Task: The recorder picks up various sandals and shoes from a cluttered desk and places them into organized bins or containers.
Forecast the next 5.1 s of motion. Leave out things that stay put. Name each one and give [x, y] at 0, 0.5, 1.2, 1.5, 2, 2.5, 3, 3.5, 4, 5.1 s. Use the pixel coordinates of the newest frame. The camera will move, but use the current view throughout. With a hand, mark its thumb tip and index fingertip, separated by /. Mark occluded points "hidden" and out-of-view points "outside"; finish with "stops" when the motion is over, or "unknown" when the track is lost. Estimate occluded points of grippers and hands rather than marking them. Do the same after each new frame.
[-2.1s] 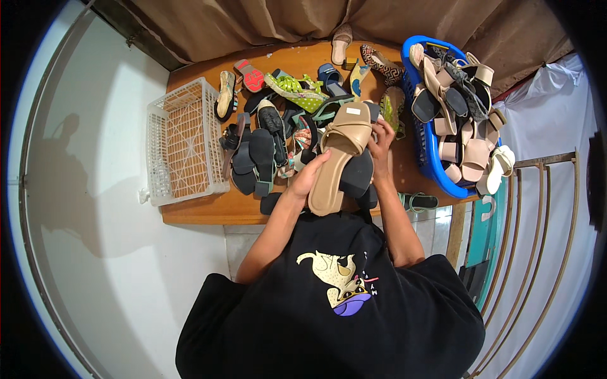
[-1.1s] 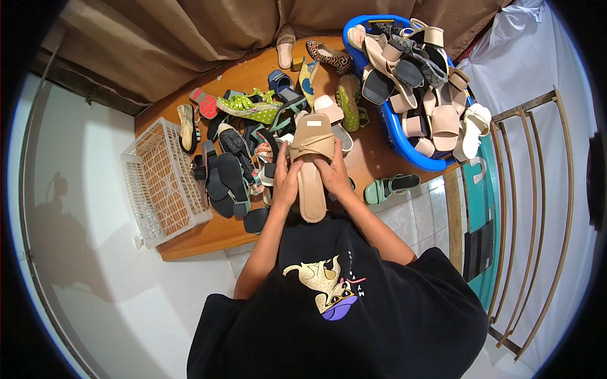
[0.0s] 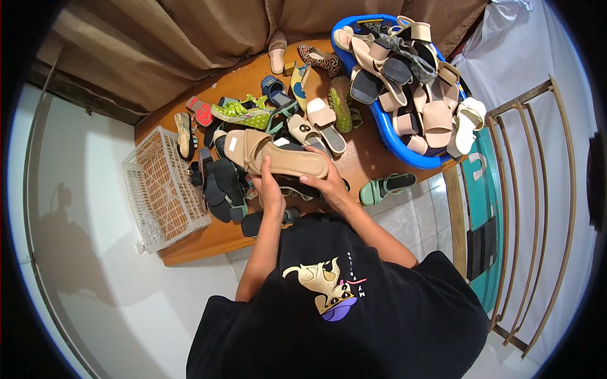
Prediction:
pair of tan slide sandals: [273, 158] [285, 171] [277, 195] [290, 230] [301, 352] outside outside outside outside outside
left hand: [266, 158]/[262, 151] [240, 166]/[247, 152] [252, 214]/[250, 207] [307, 263]/[276, 240] [334, 347]/[303, 344] outside outside outside outside outside
right hand: [302, 180]/[305, 151] [321, 176]/[325, 158] [307, 154]/[302, 145] [272, 192]/[266, 180] [275, 351]/[261, 336] outside outside outside outside outside

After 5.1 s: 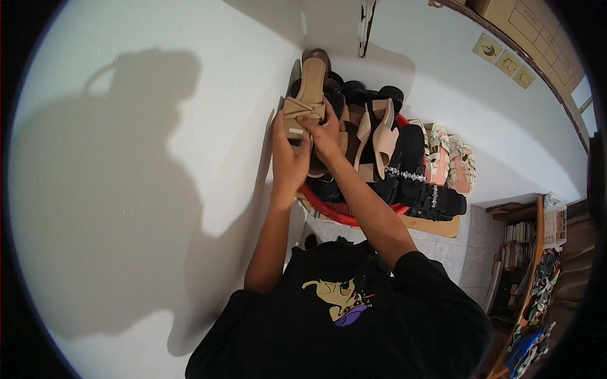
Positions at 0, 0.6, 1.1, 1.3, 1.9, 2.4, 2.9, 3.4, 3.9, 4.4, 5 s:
left hand: [304, 138]/[284, 117] [302, 146]/[290, 129] [300, 148]/[287, 132] [308, 151]/[288, 134] [333, 178]/[310, 161] [422, 238]/[426, 213] [482, 308]/[494, 297] [508, 316]/[513, 311] [533, 295]/[534, 294] [531, 289]/[532, 287] [532, 286]/[534, 284]
right hand: [299, 118]/[315, 96] [302, 131]/[323, 103] [291, 131]/[303, 97] [289, 131]/[302, 95] [335, 157]/[357, 120] [440, 236]/[453, 218] [482, 315]/[492, 314] [494, 342]/[497, 342] [528, 316]/[529, 314] [528, 314]/[528, 312] [538, 293]/[538, 292]

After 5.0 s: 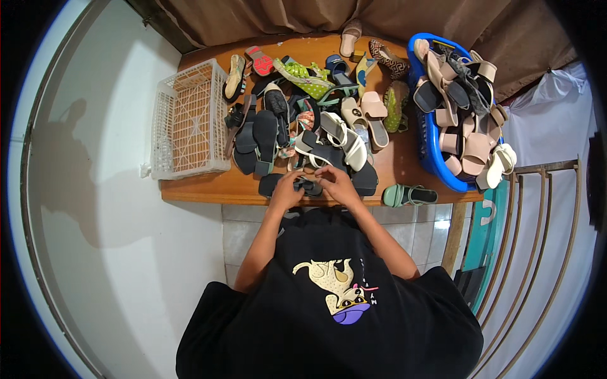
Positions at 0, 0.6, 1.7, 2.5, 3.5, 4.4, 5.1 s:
mint green strappy heeled sandal: [290, 186] [291, 187] [354, 145] [377, 139] [351, 129] [347, 131] [344, 118]
mint green strappy heeled sandal: [266, 139] [266, 137] [286, 126] [347, 134] [334, 136] [331, 126] [362, 122]
left hand: [304, 191]/[303, 175] [275, 168]/[260, 159] [286, 148]/[288, 136] [354, 172]/[356, 132] [330, 160]/[356, 145] [317, 153]/[343, 144] [336, 126]/[318, 103]
right hand: [320, 178]/[319, 172] [310, 196]/[308, 176] [367, 122]/[384, 111] [399, 98]/[388, 90] [354, 107]/[371, 82] [347, 105]/[367, 78] [340, 118]/[361, 100]

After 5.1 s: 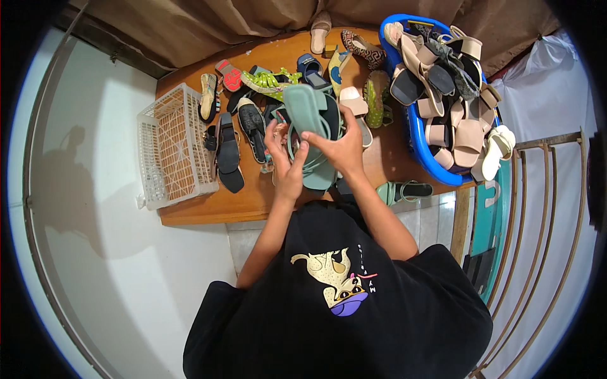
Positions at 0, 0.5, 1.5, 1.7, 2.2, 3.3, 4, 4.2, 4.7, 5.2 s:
mint green strappy heeled sandal: [310, 133] [285, 147] [277, 183] [277, 193] [266, 270] outside outside outside outside outside
mint green strappy heeled sandal: [327, 137] [321, 154] [305, 192] [300, 196] [270, 256] outside outside outside outside outside
left hand: [303, 143]/[283, 120] [295, 146]/[264, 120] [291, 193]/[260, 153] [282, 197]/[246, 161] [263, 275]/[227, 270] outside outside outside outside outside
right hand: [305, 134]/[328, 108] [315, 160]/[311, 115] [305, 177]/[306, 154] [303, 180]/[300, 160] [270, 272]/[262, 248] outside outside outside outside outside

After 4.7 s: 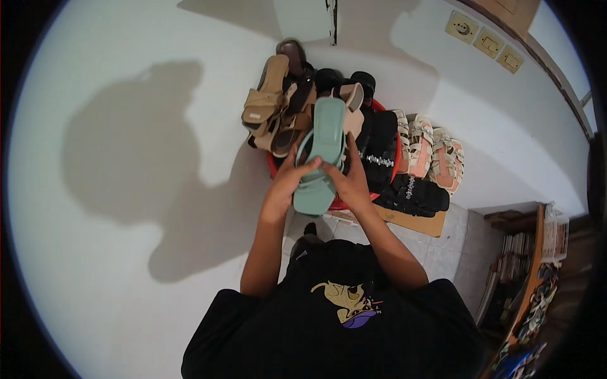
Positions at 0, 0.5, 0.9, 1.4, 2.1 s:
mint green strappy heeled sandal: [321, 156] [303, 88] [304, 87] [299, 87] [299, 84]
mint green strappy heeled sandal: [324, 191] [290, 132] [302, 130] [299, 120] hidden
left hand: [320, 159]/[307, 135] [290, 92]/[289, 83] [301, 116]/[291, 98] [301, 131]/[294, 106] [296, 133]/[282, 106]
right hand: [325, 164]/[349, 134] [305, 90]/[321, 77] [308, 94]/[322, 78] [300, 99]/[320, 80] [286, 109]/[294, 92]

